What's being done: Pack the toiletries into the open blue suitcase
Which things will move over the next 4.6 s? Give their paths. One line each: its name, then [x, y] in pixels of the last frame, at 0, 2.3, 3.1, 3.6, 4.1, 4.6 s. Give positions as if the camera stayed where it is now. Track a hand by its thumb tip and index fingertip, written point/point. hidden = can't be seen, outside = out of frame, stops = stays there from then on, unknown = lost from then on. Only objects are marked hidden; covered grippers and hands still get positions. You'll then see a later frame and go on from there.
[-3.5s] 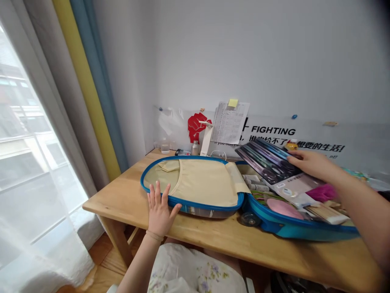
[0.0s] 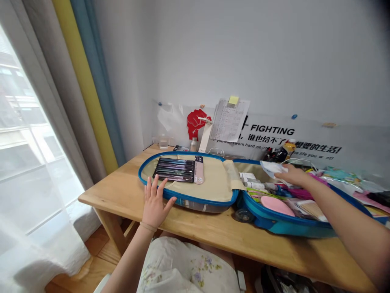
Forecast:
magenta bath pouf: [307, 189] [302, 174] [152, 167] [157, 168] stops

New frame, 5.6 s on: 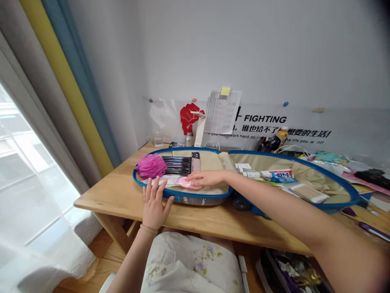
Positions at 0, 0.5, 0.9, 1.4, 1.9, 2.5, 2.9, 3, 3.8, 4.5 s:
slim green sachet: hidden hidden hidden [257, 184] [257, 184] [254, 182] [252, 180] [257, 170] [190, 180] [194, 182]
right hand: [191, 186]/[183, 182] [192, 193]/[182, 187] [204, 163]/[199, 160] [260, 183]/[257, 180] [261, 186]/[260, 184] [255, 183]/[253, 181] [257, 181]/[258, 181] [255, 170]/[256, 172] [198, 180]/[191, 179] [261, 183]/[256, 180]

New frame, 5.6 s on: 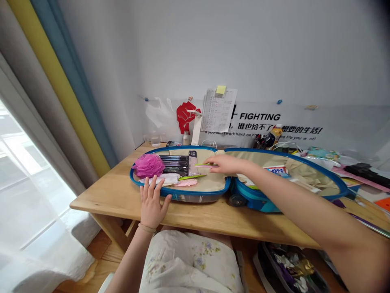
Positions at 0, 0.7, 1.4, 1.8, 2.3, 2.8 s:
slim green sachet: [204, 165] [187, 177] [191, 178] stops
slim green sachet: [261, 188] [261, 188] [261, 188] [261, 189] [265, 168] [190, 176]
right hand: [210, 171]/[202, 166] [199, 177]/[191, 181] [270, 190]/[260, 185] [269, 191]/[263, 189] [252, 167]/[256, 172] [200, 176]/[192, 176]

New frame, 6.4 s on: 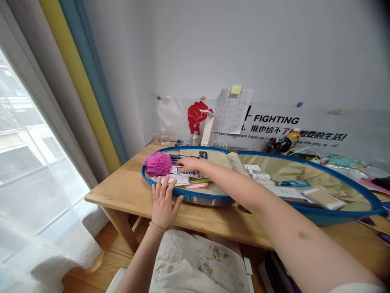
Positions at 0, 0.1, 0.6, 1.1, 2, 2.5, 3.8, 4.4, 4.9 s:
toothpaste tube: [185, 172] [185, 172] [194, 172] stops
slim white tube: [263, 183] [263, 183] [263, 183] [263, 183] [264, 180] [264, 158] [187, 177] stops
small white bottle: [261, 177] [261, 177] [261, 177] [261, 177] [261, 177] [261, 177] [261, 177] [259, 175] [237, 155]
right hand: [178, 173]/[175, 167] [177, 172]/[175, 167] [246, 153]/[244, 154] [265, 181]/[266, 181] [271, 185]/[265, 181] [272, 154]/[265, 157] [240, 150]/[240, 152] [258, 187]/[259, 182] [237, 157]/[235, 156]

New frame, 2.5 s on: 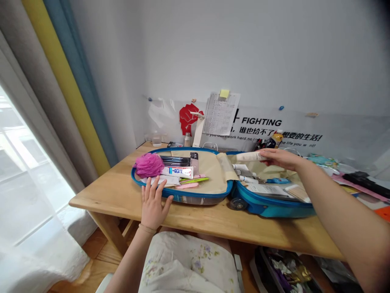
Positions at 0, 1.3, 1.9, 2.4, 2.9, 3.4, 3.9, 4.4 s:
slim white tube: [248, 157] [172, 175] stops
small white bottle: [245, 173] [245, 173] [245, 174] [225, 155] [192, 178] [187, 178] [181, 174] [181, 176]
right hand: [256, 153]/[251, 156] [228, 150]/[229, 152] [245, 185]/[247, 180] [225, 157]/[223, 156] [194, 179]/[190, 179] [190, 180]/[188, 176] [178, 179]/[178, 173] [175, 176]/[178, 171]

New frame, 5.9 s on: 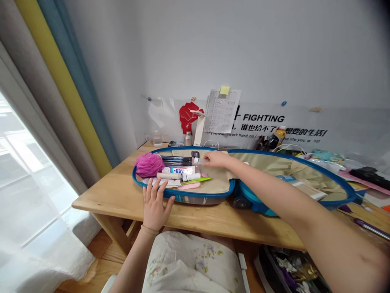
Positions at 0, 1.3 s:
right hand: [203, 165]/[205, 163] [204, 147]/[206, 148]

